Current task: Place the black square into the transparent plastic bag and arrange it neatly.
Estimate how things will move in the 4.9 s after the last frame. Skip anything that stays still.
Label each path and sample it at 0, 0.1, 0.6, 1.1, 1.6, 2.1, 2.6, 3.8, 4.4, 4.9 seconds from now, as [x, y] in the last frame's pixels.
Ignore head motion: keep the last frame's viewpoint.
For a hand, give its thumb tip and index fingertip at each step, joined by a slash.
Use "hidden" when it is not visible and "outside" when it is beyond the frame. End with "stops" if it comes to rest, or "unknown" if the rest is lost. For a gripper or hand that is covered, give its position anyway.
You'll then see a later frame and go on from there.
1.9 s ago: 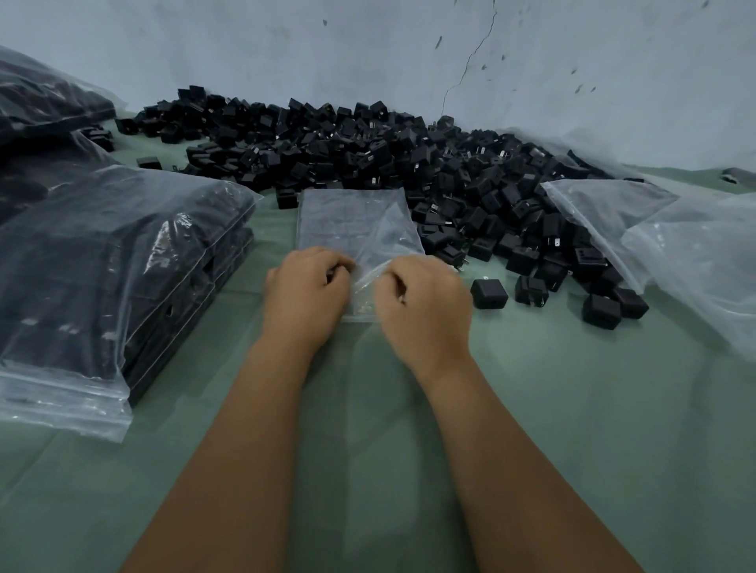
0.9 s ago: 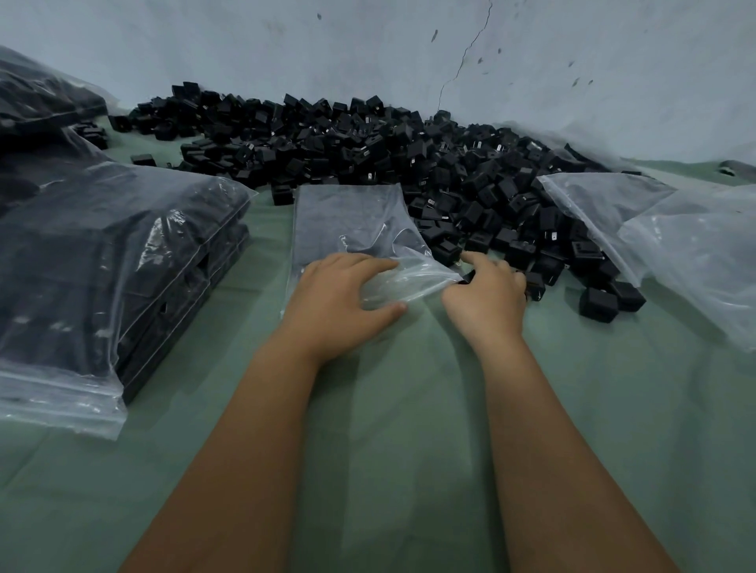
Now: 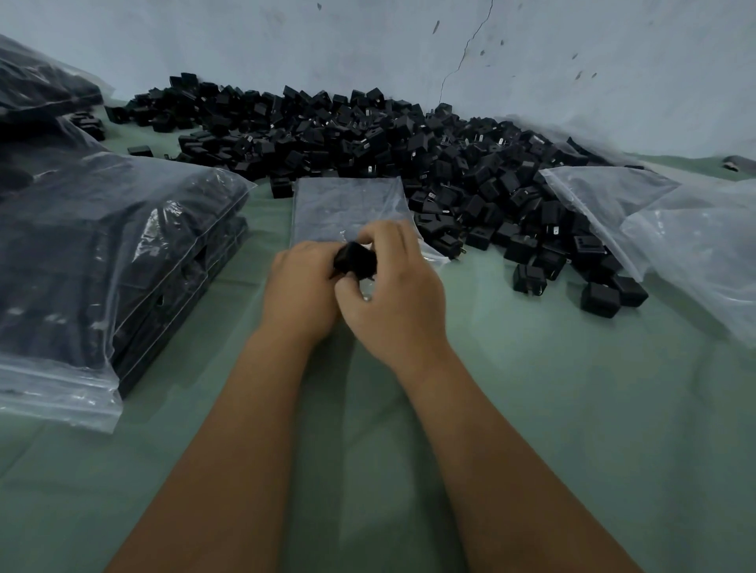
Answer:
black cube plug adapter: [356, 261] [368, 260] [359, 288] [361, 279] [362, 262] [361, 251] [360, 269] hidden hidden hidden
black cube plug adapter: [529, 279] [529, 279] [529, 279] [529, 279] [529, 279] [529, 279] [529, 279] [457, 271] [459, 270] [412, 256]
black cube plug adapter: [600, 300] [600, 300] [600, 300] [600, 300] [600, 300] [600, 300] [600, 300] [505, 251] [502, 260] [502, 260]
left hand: [342, 272]/[340, 284] [340, 258]/[341, 277] [335, 233]/[325, 271] [333, 232]/[320, 271] [334, 234]/[324, 271] [337, 230]/[336, 262] [372, 253]/[378, 227] [369, 257]/[380, 249] [369, 256]/[380, 249] [362, 239]/[377, 238]
right hand: [346, 273]/[360, 245] [358, 265]/[377, 239] [384, 272]/[379, 269] [362, 291]/[358, 276] [359, 303]/[348, 277] [346, 301]/[348, 278] [347, 307]/[336, 270] [452, 276]/[464, 258] [455, 270]/[441, 253] [401, 256]/[402, 233]

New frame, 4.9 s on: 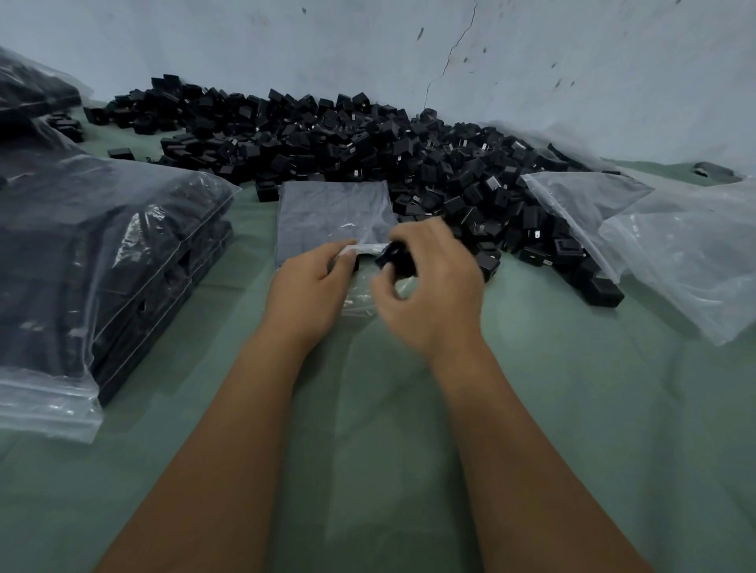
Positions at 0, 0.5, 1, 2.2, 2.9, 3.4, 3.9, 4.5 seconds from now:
black cube plug adapter: [397, 260] [364, 286] [364, 269] [368, 267] hidden hidden hidden hidden
black cube plug adapter: [486, 265] [486, 265] [486, 265] [486, 265] [459, 266] [446, 267] [443, 269] [379, 276]
left hand: [348, 243]/[363, 241] [342, 243]/[362, 242] [341, 243]/[362, 247] [347, 247]/[363, 252] [374, 261]/[380, 258] [368, 255]/[379, 262] [388, 279]/[382, 255] [360, 260]/[373, 251]
right hand: [386, 260]/[387, 237] [386, 289]/[373, 285] [359, 282]/[361, 291] [358, 291]/[366, 276] [439, 253]/[428, 243] [457, 275]/[466, 244] [441, 270]/[457, 259] [369, 280]/[393, 274]

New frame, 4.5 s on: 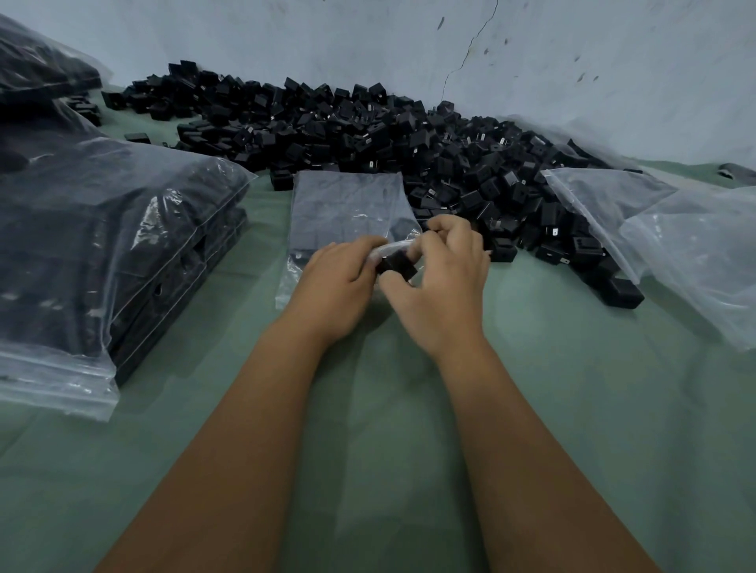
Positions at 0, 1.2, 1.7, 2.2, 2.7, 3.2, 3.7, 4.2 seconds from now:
black cube plug adapter: [397, 267] [418, 270] [415, 258] [415, 254] stops
left hand: [375, 251]/[388, 243] [384, 275]/[403, 256] [387, 272]/[408, 257] [387, 272]/[406, 258] [389, 271]/[407, 256] [388, 275]/[404, 260] [393, 279]/[405, 266] [390, 283]/[407, 267]
right hand: [385, 271]/[408, 266] [408, 276]/[431, 264] [432, 264]/[436, 267] [440, 273]/[436, 271] [434, 277]/[417, 233] [436, 274]/[406, 257] [406, 266]/[393, 259] [440, 244]/[440, 223]

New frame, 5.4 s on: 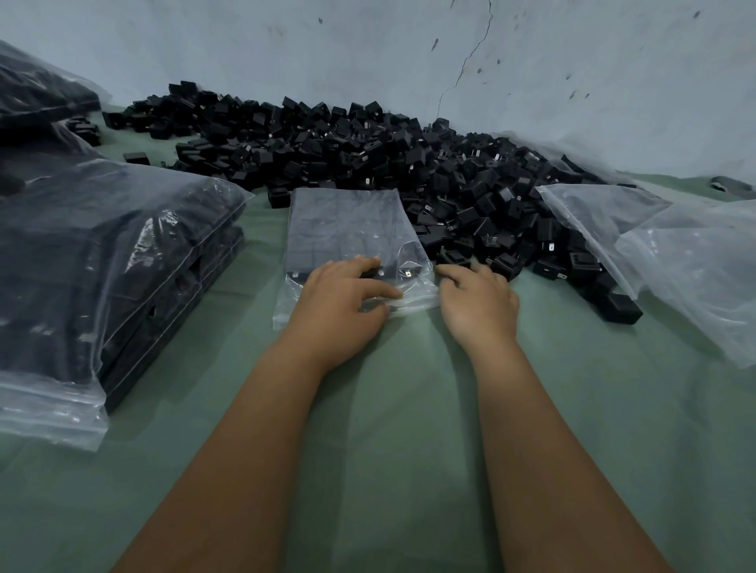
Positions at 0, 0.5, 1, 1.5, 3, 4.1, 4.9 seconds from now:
black cube plug adapter: [456, 259] [464, 273] [350, 290] [312, 310] hidden hidden [301, 297]
black cube plug adapter: [506, 266] [506, 266] [506, 266] [506, 266] [506, 266] [459, 248] [347, 309]
left hand: [385, 301]/[402, 285] [386, 301]/[401, 282] [345, 263]/[348, 259] [244, 246]/[265, 243] [287, 274]/[302, 239] [352, 297]/[354, 236] [302, 275]/[325, 237]
right hand: [452, 277]/[439, 255] [460, 276]/[480, 261] [342, 296]/[346, 276] [327, 323]/[307, 296] [399, 256]/[395, 277] [450, 244]/[445, 236] [340, 307]/[350, 291]

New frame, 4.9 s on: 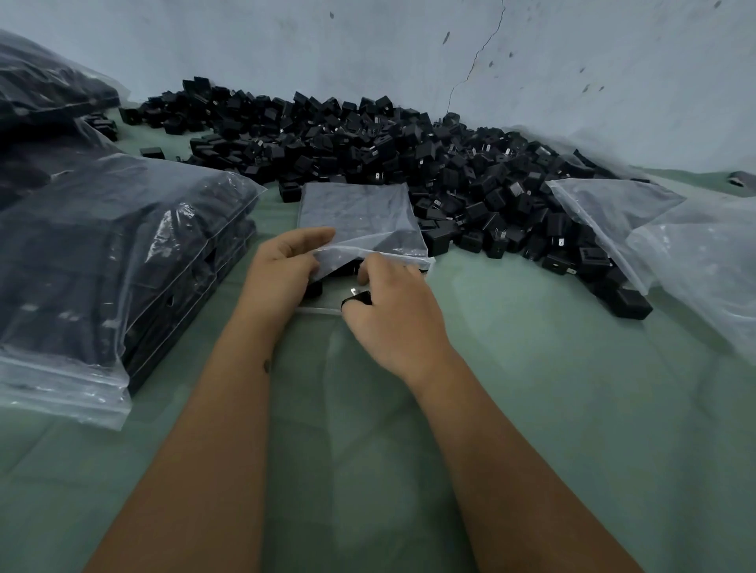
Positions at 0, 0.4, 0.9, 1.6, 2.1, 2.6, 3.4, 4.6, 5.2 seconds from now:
black cube plug adapter: [357, 300] [344, 291] [339, 287] [337, 285] [336, 285] [337, 283] [341, 285] hidden hidden
black cube plug adapter: [632, 305] [632, 305] [632, 305] [632, 305] [632, 305] [632, 305] [632, 305] [524, 280] [414, 263]
left hand: [313, 267]/[336, 230] [316, 261]/[339, 230] [315, 276]/[345, 239] [316, 278]/[347, 246] [315, 277]/[347, 245] [323, 268]/[345, 248] [324, 266]/[349, 251] [335, 265]/[338, 270] [343, 261]/[351, 266]
right hand: [350, 299]/[360, 283] [344, 295]/[354, 280] [371, 300]/[351, 296] [355, 298]/[342, 291] [350, 295]/[342, 295] [346, 289]/[347, 295] [342, 299]/[343, 293] [510, 286]/[520, 260] [402, 270]/[406, 240]

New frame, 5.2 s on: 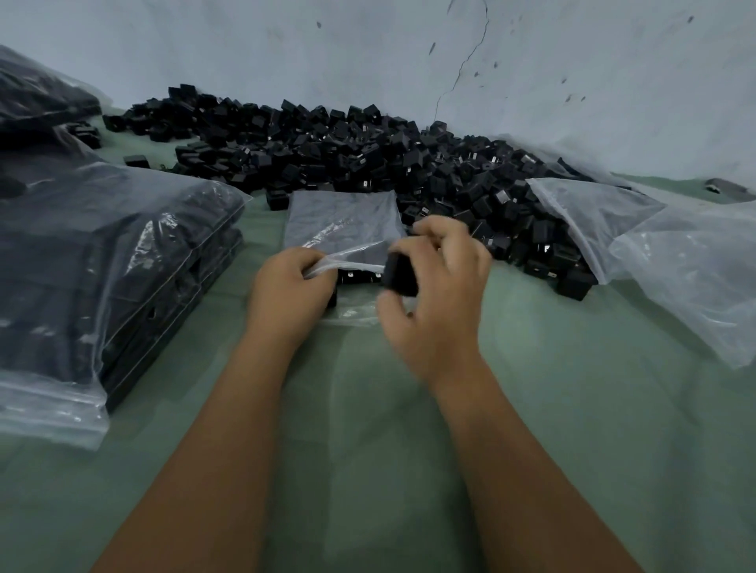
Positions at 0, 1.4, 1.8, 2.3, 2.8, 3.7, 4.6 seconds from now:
black cube plug adapter: [400, 273] [354, 290] [354, 290] [354, 290] [354, 290] hidden hidden
black cube plug adapter: hidden hidden [482, 257] [447, 249] [380, 297] [379, 285] [383, 290]
left hand: [330, 271]/[338, 275] [326, 269]/[326, 276] [325, 271]/[328, 278] [348, 267]/[345, 246] [344, 258]/[345, 238] [354, 278]/[358, 264] [366, 283]/[382, 273]
right hand: [389, 280]/[392, 249] [459, 254]/[459, 225] [468, 255]/[476, 235] [431, 261]/[463, 233] [378, 312]/[384, 277] [384, 289]/[389, 270] [532, 289]/[547, 261]

